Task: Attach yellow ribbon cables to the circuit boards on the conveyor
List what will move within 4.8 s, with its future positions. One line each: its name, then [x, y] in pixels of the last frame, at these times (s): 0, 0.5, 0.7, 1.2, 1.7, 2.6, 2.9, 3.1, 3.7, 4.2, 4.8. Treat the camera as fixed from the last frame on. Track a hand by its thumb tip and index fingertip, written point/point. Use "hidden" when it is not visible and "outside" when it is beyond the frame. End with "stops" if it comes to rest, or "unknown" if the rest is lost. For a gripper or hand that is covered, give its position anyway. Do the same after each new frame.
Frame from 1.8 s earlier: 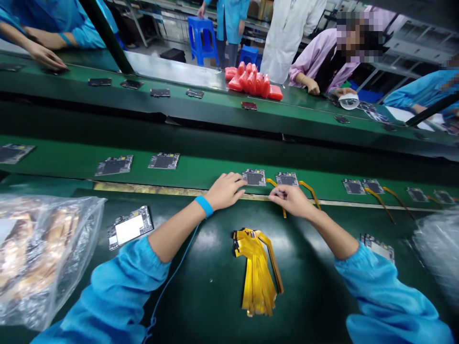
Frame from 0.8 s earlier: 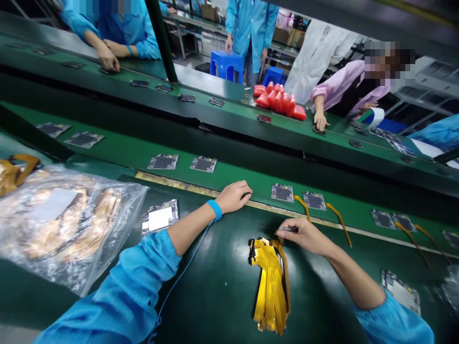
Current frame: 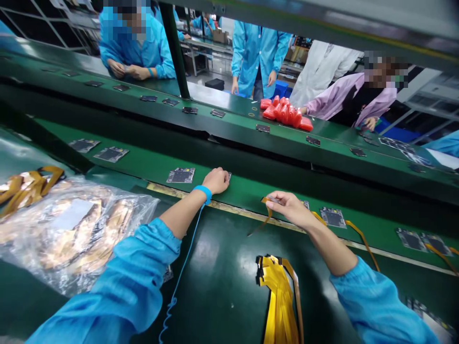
yellow ribbon cable: [268, 214] [255, 206] [250, 205] [246, 200] [252, 202] [263, 203] [267, 208] [269, 208] [276, 208] [281, 210] [281, 210]
dark circuit board: [224, 178] [228, 177] [230, 178] [233, 180] [237, 182] [245, 183] [246, 185] [248, 185] [253, 187] [258, 188] [263, 190]
small dark metal-tipped tool: [276, 200] [257, 188] [255, 187] [249, 183] [251, 184] [259, 184] [264, 189] [268, 193] [280, 205] [296, 257] [304, 257]
left hand: [225, 181]/[226, 183] [232, 183]/[232, 183] [232, 183]/[232, 184] [229, 191]/[235, 188] [234, 193]/[239, 188] [252, 202]/[253, 190] [254, 202]/[254, 191] [255, 204]/[257, 192] [257, 204]/[261, 195] stops
right hand: [264, 204]/[264, 204] [248, 190]/[252, 194] [244, 187]/[247, 190] [243, 185]/[243, 186] [248, 187]/[247, 188] [254, 186]/[254, 189] [256, 186]/[253, 188] [259, 188]/[256, 189] [272, 208]/[273, 207] [284, 266]/[288, 262] [290, 266]/[295, 268]

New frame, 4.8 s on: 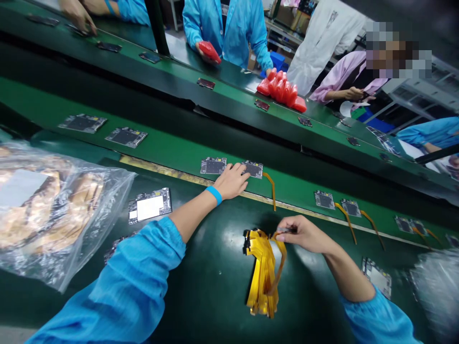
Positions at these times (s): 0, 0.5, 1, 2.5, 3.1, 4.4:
yellow ribbon cable: [282, 258] [274, 242] [274, 203] [260, 197] [265, 199] [281, 206]
dark circuit board: [252, 169] [316, 188] stops
dark circuit board: [213, 166] [218, 167] [235, 165] [256, 174] [263, 175] [273, 179]
small dark metal-tipped tool: [288, 230] [287, 221] [276, 183] [257, 175] [262, 178] hidden
left hand: [246, 182]/[249, 177] [238, 171]/[240, 169] [232, 171]/[230, 172] [239, 185]/[241, 182] [245, 191]/[248, 185] [265, 197]/[264, 187]
right hand: [275, 238]/[279, 240] [275, 225]/[277, 229] [264, 183]/[262, 185] [252, 178]/[251, 180] [255, 180]/[256, 183] [266, 182]/[264, 183]

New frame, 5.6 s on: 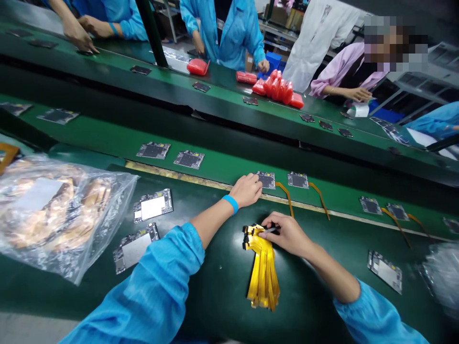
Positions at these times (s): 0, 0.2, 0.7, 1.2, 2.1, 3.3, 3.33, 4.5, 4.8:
yellow ribbon cable: hidden hidden [265, 238] [245, 200] [227, 186] [240, 190] [240, 190] [250, 192] [253, 194]
dark circuit board: [189, 160] [189, 160] [189, 160] [204, 161] [212, 163] [223, 166] [223, 166] [233, 171] [237, 171]
small dark metal-tipped tool: [271, 228] [270, 229] [278, 215] [246, 180] [229, 167] [238, 169] [238, 169] [249, 172] [252, 173]
left hand: [261, 188]/[257, 190] [260, 189]/[257, 191] [251, 180]/[251, 182] [210, 168]/[210, 169] [214, 179]/[218, 172] [226, 190]/[229, 177] [227, 190]/[229, 177] [243, 194]/[243, 178] [247, 193]/[247, 178]
right hand: [260, 233]/[262, 231] [259, 233]/[263, 233] [262, 218]/[266, 220] [236, 181]/[240, 188] [224, 169]/[225, 170] [235, 173]/[235, 175] [235, 173]/[235, 175] [246, 176]/[246, 178] [248, 177]/[248, 179]

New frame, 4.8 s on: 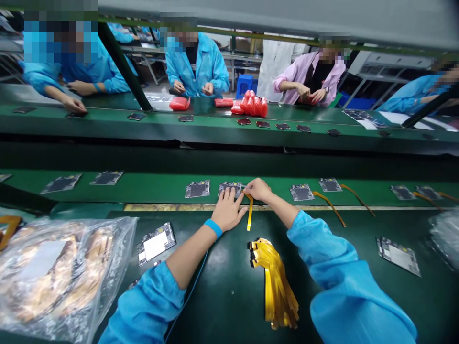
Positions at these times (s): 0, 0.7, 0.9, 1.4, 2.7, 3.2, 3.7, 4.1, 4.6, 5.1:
yellow ribbon cable: [251, 207] [261, 208] [263, 209] [297, 190] stops
yellow ribbon cable: hidden hidden hidden hidden [264, 221] [252, 207] [255, 206] [260, 204] [265, 206] [275, 210]
dark circuit board: [231, 189] [236, 189] [239, 189] [279, 178] stops
dark circuit board: [197, 189] [197, 189] [197, 189] [197, 189] [223, 186] [233, 189] [237, 190] [241, 189] [246, 189] [249, 189]
small dark metal-tipped tool: [247, 186] [262, 202] [267, 207] [284, 224] [267, 202] [249, 186] [250, 185] [252, 184] [256, 185] hidden
left hand: [246, 208]/[243, 193] [255, 208]/[250, 194] [253, 208]/[251, 196] [252, 206]/[250, 207] [235, 189]/[232, 190] [232, 198]/[236, 193] [235, 200]/[240, 194] [242, 201]/[244, 194] [254, 204]/[254, 193] [259, 204]/[258, 193]
right hand: [244, 191]/[245, 193] [249, 191]/[250, 191] [252, 191]/[253, 192] [269, 228]/[272, 230] [253, 203]/[259, 207] [244, 189]/[245, 194] [247, 190]/[248, 193] [247, 191]/[251, 193] [254, 190]/[256, 193] [258, 188]/[257, 190]

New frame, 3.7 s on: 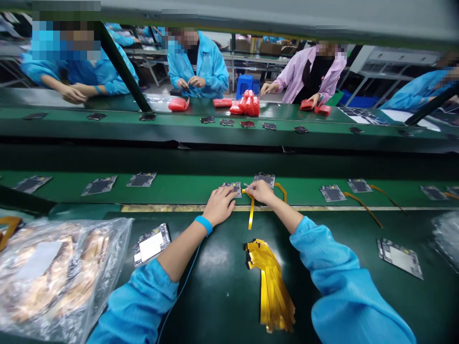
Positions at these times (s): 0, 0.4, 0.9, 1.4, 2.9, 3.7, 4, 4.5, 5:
yellow ribbon cable: [252, 206] [257, 205] [263, 206] [272, 211] [296, 187] stops
dark circuit board: [232, 190] [237, 190] [242, 189] [246, 190] [279, 169] stops
dark circuit board: [141, 180] [141, 180] [141, 180] [141, 180] [141, 180] [141, 180] [141, 180] [141, 180] [180, 185]
small dark metal-tipped tool: [248, 185] [250, 184] [254, 185] hidden [290, 217] [294, 223] [295, 227] [253, 240] [274, 236]
left hand: [233, 201]/[238, 194] [239, 201]/[242, 195] [252, 205]/[252, 194] [257, 205]/[255, 194] [250, 198]/[245, 199] [252, 202]/[245, 205] [249, 203]/[246, 206] [252, 203]/[250, 206] [203, 188]/[209, 178]
right hand: [245, 190]/[246, 194] [245, 191]/[249, 193] [252, 190]/[254, 193] [256, 188]/[255, 190] [284, 217]/[287, 217] [290, 223]/[288, 223] [288, 228]/[285, 230] [249, 246]/[250, 243] [259, 242]/[267, 246]

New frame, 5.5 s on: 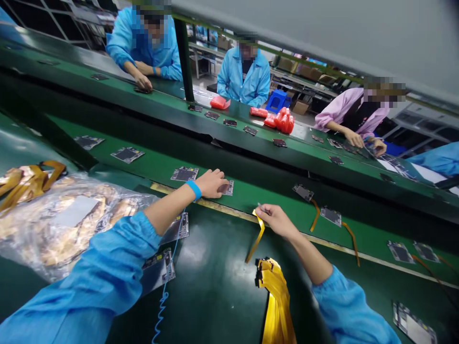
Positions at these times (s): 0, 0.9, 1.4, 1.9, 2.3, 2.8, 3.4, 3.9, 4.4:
yellow ribbon cable: [259, 234] [249, 210] [250, 209] [257, 212] [262, 212] [267, 214] [277, 222] [283, 220] [292, 220]
dark circuit board: [224, 186] [234, 191] [238, 192] [242, 194] [246, 194] [248, 194] [253, 196] [257, 197] [260, 194]
small dark metal-tipped tool: [264, 209] [259, 192] [256, 191] [257, 192] [260, 193] hidden hidden [284, 204] [276, 270]
left hand: [220, 194]/[228, 186] [230, 196]/[239, 195] [236, 198]/[240, 198] [240, 199]/[244, 199] [241, 205]/[247, 200] [254, 212]/[258, 199] [259, 214]/[263, 202] [260, 217]/[266, 207] [265, 213]/[269, 201]
right hand: [254, 211]/[256, 218] [248, 194]/[251, 197] [248, 193]/[250, 197] [251, 195]/[252, 199] [254, 196]/[255, 199] [259, 197]/[259, 201] [263, 199]/[263, 201] [274, 204]/[275, 206] [269, 276]/[268, 270]

